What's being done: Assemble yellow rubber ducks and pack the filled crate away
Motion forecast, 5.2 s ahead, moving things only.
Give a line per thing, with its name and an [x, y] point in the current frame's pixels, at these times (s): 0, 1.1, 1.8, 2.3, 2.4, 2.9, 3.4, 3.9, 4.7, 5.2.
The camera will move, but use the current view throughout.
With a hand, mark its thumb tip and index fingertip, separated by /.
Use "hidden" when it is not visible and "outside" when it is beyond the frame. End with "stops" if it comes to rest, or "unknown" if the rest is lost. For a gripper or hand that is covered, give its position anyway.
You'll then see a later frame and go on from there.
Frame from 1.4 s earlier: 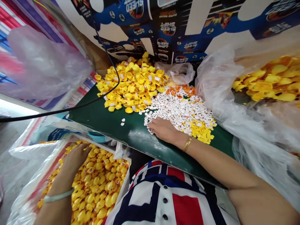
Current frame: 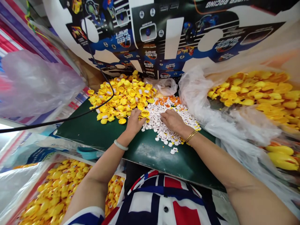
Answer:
yellow duck half shell with white patch: [143, 114] [147, 122] [156, 139] [162, 145] [163, 146] [162, 148] [166, 150] stops
orange duck beak: hidden [161, 101] [164, 132] [167, 135] [167, 136] [169, 139] [174, 142] stops
left hand: [144, 118]/[144, 112] [147, 115]/[150, 113] [164, 132]/[166, 132] [170, 137]/[169, 134] [170, 137]/[169, 135] [169, 138]/[170, 138] [174, 141]/[175, 140] stops
right hand: [162, 118]/[162, 118] [160, 103]/[160, 102] [168, 135]/[162, 134] [169, 139]/[168, 140] [169, 139]/[168, 140] [181, 137]/[178, 135] [180, 138]/[178, 137] stops

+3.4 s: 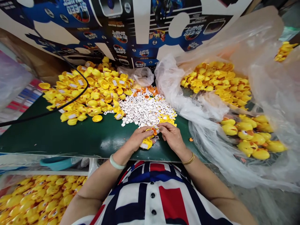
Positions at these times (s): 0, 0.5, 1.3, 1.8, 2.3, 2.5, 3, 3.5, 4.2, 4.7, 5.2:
orange duck beak: [155, 131] [156, 132] [155, 131] [156, 131] [154, 131] [157, 130] [154, 134] [154, 133] [154, 134] [157, 135] [155, 137]
left hand: [154, 131]/[155, 130] [157, 131]/[156, 130] [156, 130]/[155, 129] [156, 131]/[155, 129] [153, 130]/[154, 130] [149, 125]/[153, 129] [150, 123]/[153, 129] [150, 123]/[151, 129] [152, 131]/[155, 130] stops
right hand: [159, 126]/[157, 126] [158, 125]/[156, 125] [157, 126]/[156, 126] [157, 127]/[156, 127] [155, 134]/[154, 125] [157, 133]/[155, 125] [154, 137]/[154, 134] [154, 137]/[155, 133] [155, 139]/[152, 131] [156, 139]/[155, 133] [155, 141]/[152, 133]

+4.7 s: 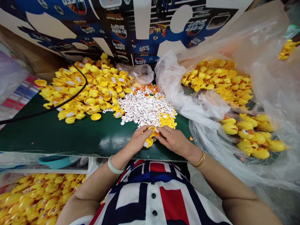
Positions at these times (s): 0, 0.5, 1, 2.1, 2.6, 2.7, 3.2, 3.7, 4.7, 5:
yellow duck half shell with white patch: [149, 139] [147, 142] [146, 145] [150, 120] [149, 120] [148, 122] [149, 125] [149, 126] [139, 113] [141, 115]
orange duck beak: [157, 134] [155, 136] [155, 141] [155, 113] [155, 115] [155, 116] [155, 118] [154, 119] [144, 105] [147, 107]
plain yellow duck half shell: hidden hidden hidden hidden hidden hidden hidden hidden [200, 83] [179, 119]
left hand: [154, 130]/[155, 128] [153, 131]/[155, 131] [148, 132]/[155, 137] [151, 108]/[155, 106] [149, 110]/[150, 111] [148, 110]/[149, 110] [148, 110]/[157, 112] [150, 114]/[156, 117] [136, 102]/[143, 103] [137, 102]/[145, 104]
right hand: [156, 138]/[155, 131] [155, 140]/[152, 132] [155, 144]/[151, 132] [166, 125]/[164, 125] [155, 133]/[150, 131] [154, 132]/[151, 131] [156, 120]/[151, 111] [156, 121]/[151, 114] [198, 81]/[200, 82] [184, 117]/[180, 115]

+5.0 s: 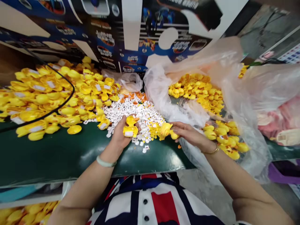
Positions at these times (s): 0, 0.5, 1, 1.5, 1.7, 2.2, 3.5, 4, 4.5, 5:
yellow duck half shell with white patch: [131, 128] [136, 136] [140, 142] [138, 145] [138, 146] [138, 153] [131, 144] [134, 146] [90, 174] hidden
orange duck beak: [136, 120] [142, 128] hidden hidden hidden hidden hidden hidden hidden hidden
plain yellow duck half shell: [168, 131] [157, 153] [149, 142] [141, 142] [141, 143] [140, 152] [134, 143] [137, 144] [95, 172] hidden
left hand: [126, 115]/[134, 117] [132, 121]/[140, 124] [135, 124]/[149, 129] [132, 127]/[145, 132] [132, 128]/[145, 132] [141, 139]/[146, 136] [130, 131]/[130, 128] [127, 133]/[128, 128] [90, 158]/[91, 159] [22, 195]/[20, 193]
right hand: [173, 129]/[169, 126] [156, 148]/[155, 141] [147, 153]/[144, 137] [140, 152]/[135, 143] [140, 153]/[134, 145] [137, 159]/[134, 139] [131, 154]/[134, 135] [129, 159]/[134, 137] [116, 156]/[115, 142] [123, 102]/[122, 103]

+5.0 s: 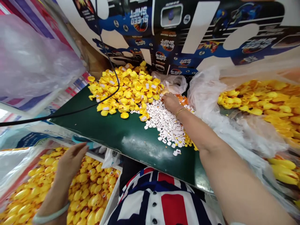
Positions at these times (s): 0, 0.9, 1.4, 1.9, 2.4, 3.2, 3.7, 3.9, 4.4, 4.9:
orange duck beak: [163, 97] [141, 140] [146, 140] [152, 142] [157, 136] [155, 126] [160, 131] [161, 133] [163, 143] [168, 154]
white duck eye piece: hidden [145, 124] [148, 138] [153, 135] [158, 132] [154, 124] [159, 128] [161, 130] hidden hidden
yellow duck half shell with white patch: hidden hidden hidden hidden hidden [159, 140] [163, 148] [150, 146] [158, 149] [161, 160]
left hand: [96, 144]/[94, 143] [141, 140]/[143, 135] [146, 139]/[147, 134] [152, 143]/[153, 139] [151, 131]/[152, 129] [161, 144]/[155, 131] [160, 137]/[164, 133] [151, 137]/[156, 136] [160, 140]/[162, 138] [164, 150]/[168, 148]
right hand: [164, 100]/[162, 101] [146, 129]/[146, 129] [150, 137]/[147, 139] [153, 142]/[152, 144] [156, 139]/[156, 131] [154, 126]/[153, 122] unknown

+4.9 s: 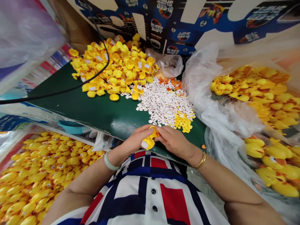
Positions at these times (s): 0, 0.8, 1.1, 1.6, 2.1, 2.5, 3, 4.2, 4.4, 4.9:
orange duck beak: [157, 134] [164, 125] [161, 119] [162, 119] [163, 109] [164, 108] [162, 108] hidden hidden hidden
yellow duck half shell with white patch: [150, 139] [156, 130] [156, 125] [158, 125] [156, 115] [156, 114] [155, 115] [160, 126] [159, 126] [160, 131]
plain yellow duck half shell: hidden hidden hidden hidden hidden [218, 84] [224, 117] [165, 126] [164, 125] [162, 126]
left hand: [153, 130]/[157, 128] [158, 118]/[164, 118] [156, 113]/[161, 115] [159, 114]/[160, 116] [157, 105]/[161, 105] [158, 102]/[162, 103] [158, 103]/[161, 104] [159, 109]/[170, 117] [157, 109]/[168, 116] [166, 127]/[167, 118]
right hand: [155, 141]/[152, 129] [174, 129]/[174, 129] [174, 128]/[173, 128] [163, 140]/[157, 135] [210, 95]/[207, 95] [216, 89]/[223, 85] [232, 109]/[223, 109] [160, 135]/[159, 123] [160, 133]/[158, 123] [162, 133]/[162, 116]

